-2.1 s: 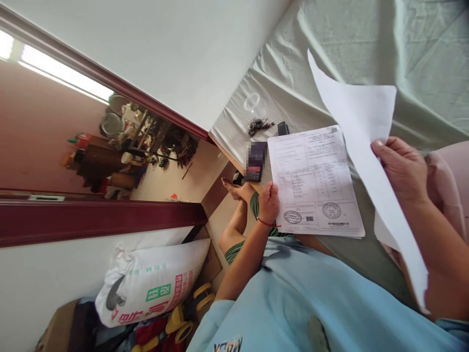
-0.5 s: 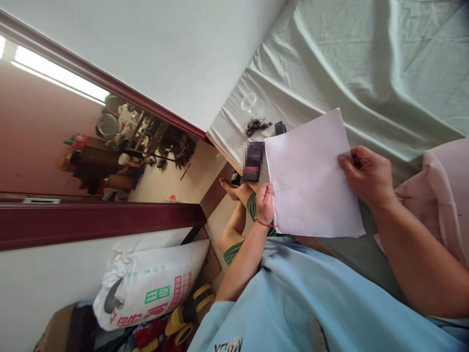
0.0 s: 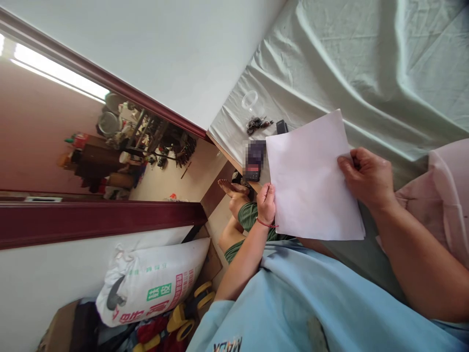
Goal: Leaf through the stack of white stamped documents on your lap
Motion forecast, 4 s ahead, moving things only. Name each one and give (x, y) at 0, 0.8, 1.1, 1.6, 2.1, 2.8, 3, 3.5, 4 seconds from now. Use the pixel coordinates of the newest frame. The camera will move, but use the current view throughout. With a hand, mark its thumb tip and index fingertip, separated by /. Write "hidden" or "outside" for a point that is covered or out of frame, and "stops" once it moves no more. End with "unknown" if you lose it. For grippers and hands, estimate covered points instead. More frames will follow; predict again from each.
stack of white stamped documents: (314, 179) (313, 180) (317, 175) (321, 177) (320, 179) (320, 177) (321, 173) (317, 177) (312, 179)
left hand: (273, 185)/(276, 190) (276, 184)/(275, 190) (275, 184)/(274, 190) (274, 184)/(269, 184) (274, 185)/(272, 183) (278, 186)/(278, 189) (276, 186)/(274, 188) (274, 185)/(271, 184) (271, 185)/(270, 183)
right hand: (341, 161)/(342, 166) (341, 162)/(343, 160) (353, 157)/(354, 157) (356, 159)/(356, 157) (352, 159)/(354, 158) (358, 155)/(361, 155) (367, 153)/(369, 151) (350, 160)/(353, 158) (343, 164)/(347, 162)

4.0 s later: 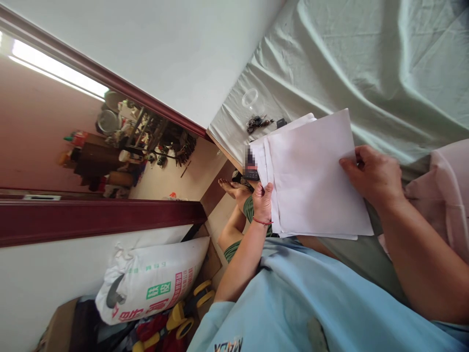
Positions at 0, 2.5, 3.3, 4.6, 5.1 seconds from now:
stack of white stamped documents: (312, 178) (326, 170) (323, 176) (331, 158) (335, 164)
left hand: (271, 184)/(270, 182) (276, 186)/(275, 194) (277, 185)/(278, 189) stops

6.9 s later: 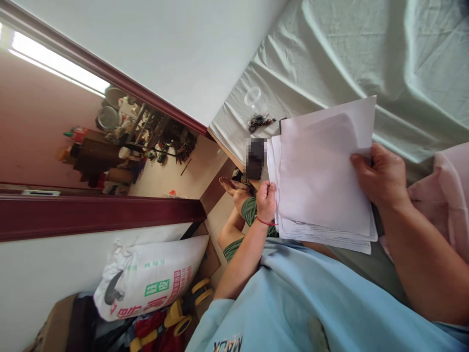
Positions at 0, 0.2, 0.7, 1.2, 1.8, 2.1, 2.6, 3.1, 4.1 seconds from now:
right hand: (354, 158)/(362, 164) (353, 159)/(362, 165) (352, 159)/(358, 165) (351, 160)/(354, 164) (351, 160)/(352, 164) (350, 159)/(349, 162) (348, 159)/(344, 158) (351, 157)/(352, 158) (357, 159)/(362, 160)

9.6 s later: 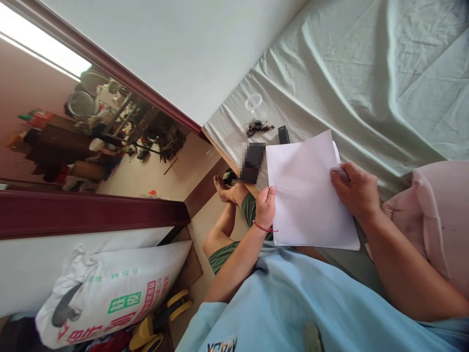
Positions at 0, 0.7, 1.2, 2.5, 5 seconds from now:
stack of white stamped documents: (309, 193) (304, 212) (314, 205) (296, 198) (300, 199)
left hand: (275, 184)/(273, 199) (274, 190)/(272, 204) (283, 185)/(283, 196) (262, 192)/(269, 202) (271, 202)/(267, 216)
right hand: (333, 174)/(332, 173) (341, 163)/(345, 159) (285, 133)/(280, 123) (357, 155)/(357, 146) unknown

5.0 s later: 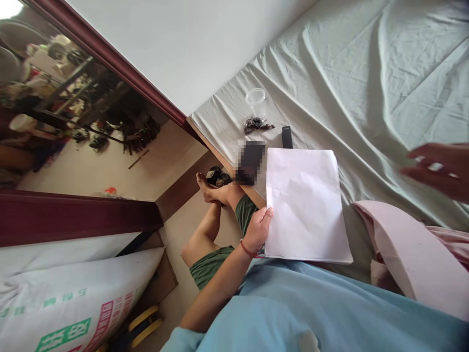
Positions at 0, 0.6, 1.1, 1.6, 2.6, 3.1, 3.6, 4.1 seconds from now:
stack of white stamped documents: (305, 203) (307, 203) (311, 198) (314, 204) (325, 198) (316, 201) stops
left hand: (275, 206)/(269, 221) (276, 206)/(275, 220) (276, 210)/(278, 221) (276, 213)/(276, 219) (275, 213)/(268, 207) (271, 211)/(276, 213) (279, 213)/(271, 220) (279, 214)/(270, 219)

